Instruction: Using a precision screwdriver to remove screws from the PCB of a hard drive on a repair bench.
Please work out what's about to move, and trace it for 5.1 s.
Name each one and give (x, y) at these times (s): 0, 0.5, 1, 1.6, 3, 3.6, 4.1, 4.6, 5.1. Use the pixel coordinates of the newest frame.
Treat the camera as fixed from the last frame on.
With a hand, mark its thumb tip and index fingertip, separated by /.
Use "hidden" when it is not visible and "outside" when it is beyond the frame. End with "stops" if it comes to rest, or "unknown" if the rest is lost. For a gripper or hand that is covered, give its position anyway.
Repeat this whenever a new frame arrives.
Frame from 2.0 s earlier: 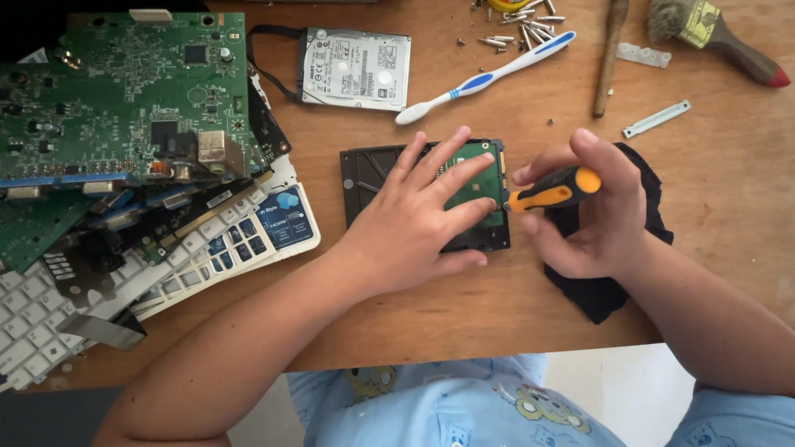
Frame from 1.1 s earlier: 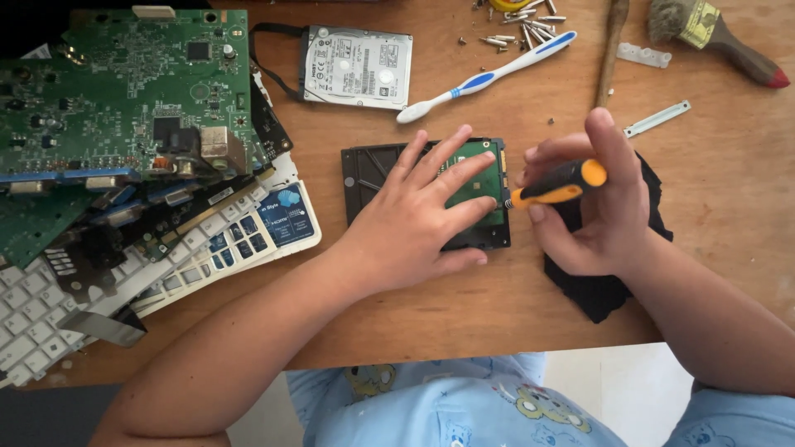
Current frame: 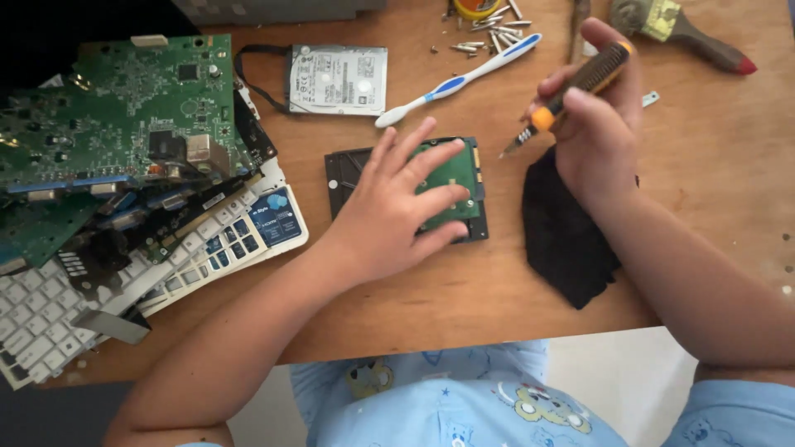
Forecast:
orange and black precision screwdriver: (574, 92) (582, 81) (597, 75) (596, 75) (492, 184) (483, 188) (476, 181) (473, 182) (468, 178)
left hand: (466, 229)/(459, 202) (475, 193)/(456, 214) (514, 117)/(504, 118) (515, 109)/(510, 111) (432, 225)/(434, 182) (430, 227)/(434, 184) (431, 229)/(438, 199) (432, 229)/(435, 206) (430, 230)/(434, 198)
right hand: (565, 103)/(585, 31) (589, 75)/(592, 35) (610, 65)/(616, 32) (606, 66)/(610, 27) (474, 204)/(517, 139) (467, 207)/(504, 146) (462, 203)/(505, 148) (472, 205)/(494, 152) (471, 203)/(489, 145)

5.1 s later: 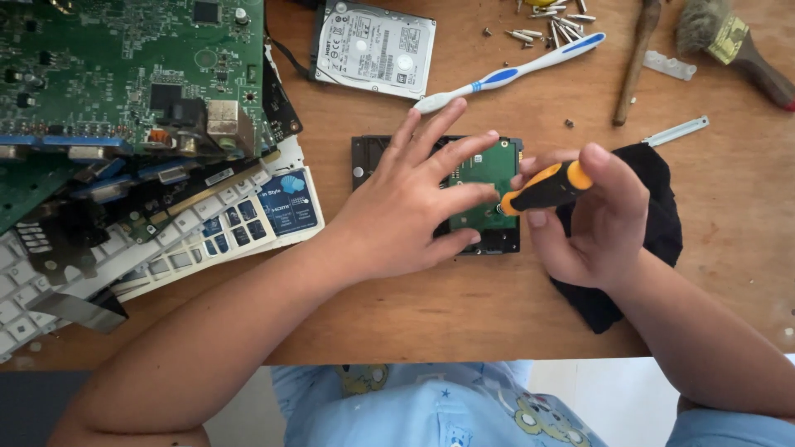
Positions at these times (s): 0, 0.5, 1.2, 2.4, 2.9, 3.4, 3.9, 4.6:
orange and black precision screwdriver: (545, 189) (557, 189) (559, 193) (557, 194) (558, 200) (569, 208) (653, 89) (675, 76)
left hand: (477, 235)/(488, 201) (436, 188)/(488, 161) (455, 191)/(487, 179) (461, 196)/(483, 190) (459, 197)/(484, 191) (462, 198)/(487, 190) (486, 204)/(494, 209) (519, 161)/(508, 166)
right hand: (535, 214)/(591, 158) (535, 217)/(610, 152) (519, 208)/(610, 145) (525, 212)/(618, 139) (515, 215)/(623, 148) (534, 221)/(631, 149) (624, 104)/(708, 29) (672, 82)/(711, 41)

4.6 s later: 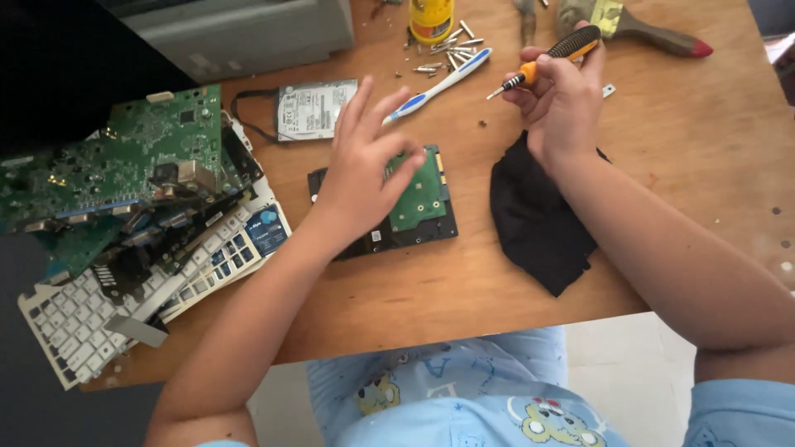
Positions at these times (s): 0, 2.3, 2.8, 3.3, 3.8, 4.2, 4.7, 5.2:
orange and black precision screwdriver: (550, 61) (560, 52) (390, 140) (401, 142) (398, 144) (396, 149) (395, 154) (390, 153)
right hand: (542, 66)/(573, 26) (538, 62)/(594, 2) (385, 166)/(383, 89) (395, 168)/(403, 90) (392, 172)/(395, 97) (392, 176)/(390, 102) (389, 181)/(387, 117) (387, 181)/(379, 113)

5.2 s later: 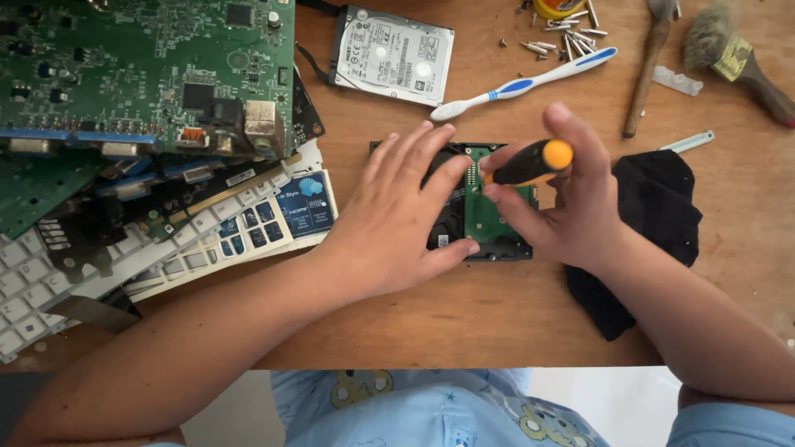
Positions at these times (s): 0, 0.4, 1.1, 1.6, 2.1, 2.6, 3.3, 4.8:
orange and black precision screwdriver: (527, 165) (533, 168) (527, 164) (534, 152) (526, 172) (522, 175) (531, 176) (539, 179)
left hand: (474, 246)/(466, 159) (474, 245)/(475, 174) (504, 182)/(518, 90) (529, 182)/(530, 80) (516, 195)/(517, 85) (517, 203)/(509, 92) (514, 209)/(532, 101) (510, 201)/(533, 91)
right hand: (492, 191)/(554, 116) (500, 197)/(572, 135) (537, 197)/(561, 131) (521, 185)/(562, 105) (532, 197)/(535, 117) (523, 200)/(523, 135) (510, 197)/(514, 154) (509, 193)/(512, 141)

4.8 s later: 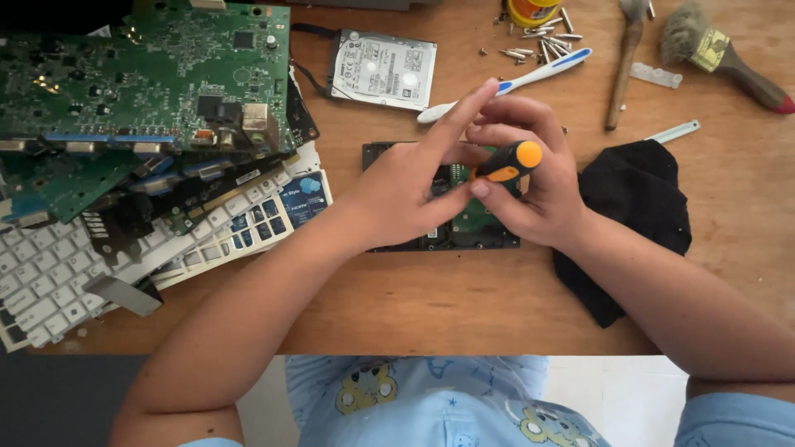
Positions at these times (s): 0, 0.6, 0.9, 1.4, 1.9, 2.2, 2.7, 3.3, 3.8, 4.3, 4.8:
orange and black precision screwdriver: (506, 164) (603, 71) (602, 69) (630, 60) (666, 31) (662, 29) (652, 30) (654, 22) (591, 57) (498, 86) (490, 106)
left hand: (484, 186)/(491, 84) (464, 187)/(469, 180) (469, 175)/(453, 185) (462, 151)/(461, 152) (550, 123)/(551, 123) (560, 106)/(562, 111) (558, 110)/(560, 117) (527, 99)/(542, 98) (459, 199)/(458, 123) (458, 198)/(436, 88) (453, 198)/(435, 95)
right hand: (480, 178)/(479, 131) (607, 66)/(568, 80) (606, 63)/(567, 77) (654, 40)/(608, 62) (697, 11)/(673, 22) (691, 8)/(662, 20) (683, 4)/(656, 18) outside/(653, 23) (540, 80)/(569, 38) (468, 114)/(483, 79) (460, 127)/(478, 87)

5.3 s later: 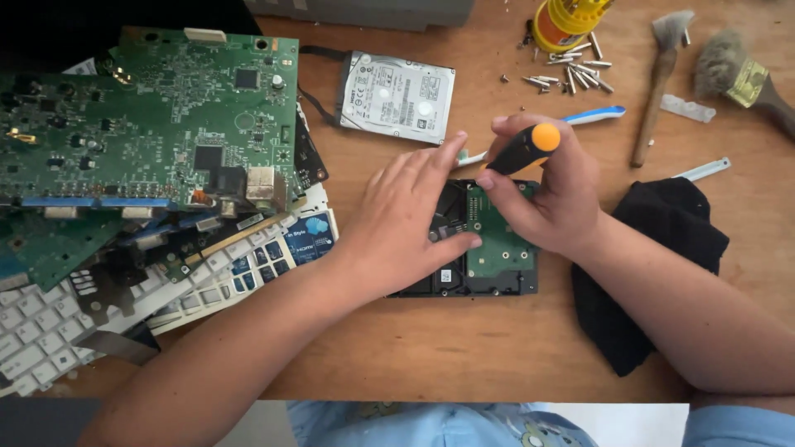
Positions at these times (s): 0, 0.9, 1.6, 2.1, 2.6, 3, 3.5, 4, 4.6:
orange and black precision screwdriver: (520, 151) (523, 152) (519, 149) (523, 138) (520, 154) (509, 165) (506, 185) (502, 183) (504, 193)
left hand: (478, 242)/(464, 135) (477, 244)/(469, 188) (477, 243)/(473, 182) (475, 240)/(466, 159) (475, 240)/(462, 153) (474, 241)/(465, 158) stops
right hand: (483, 172)/(508, 127) (518, 173)/(568, 116) (488, 178)/(556, 116) (483, 167)/(552, 96) (493, 171)/(530, 116) (500, 188)/(508, 134) (482, 197)/(479, 147) (482, 203)/(482, 142) (507, 202)/(471, 172)

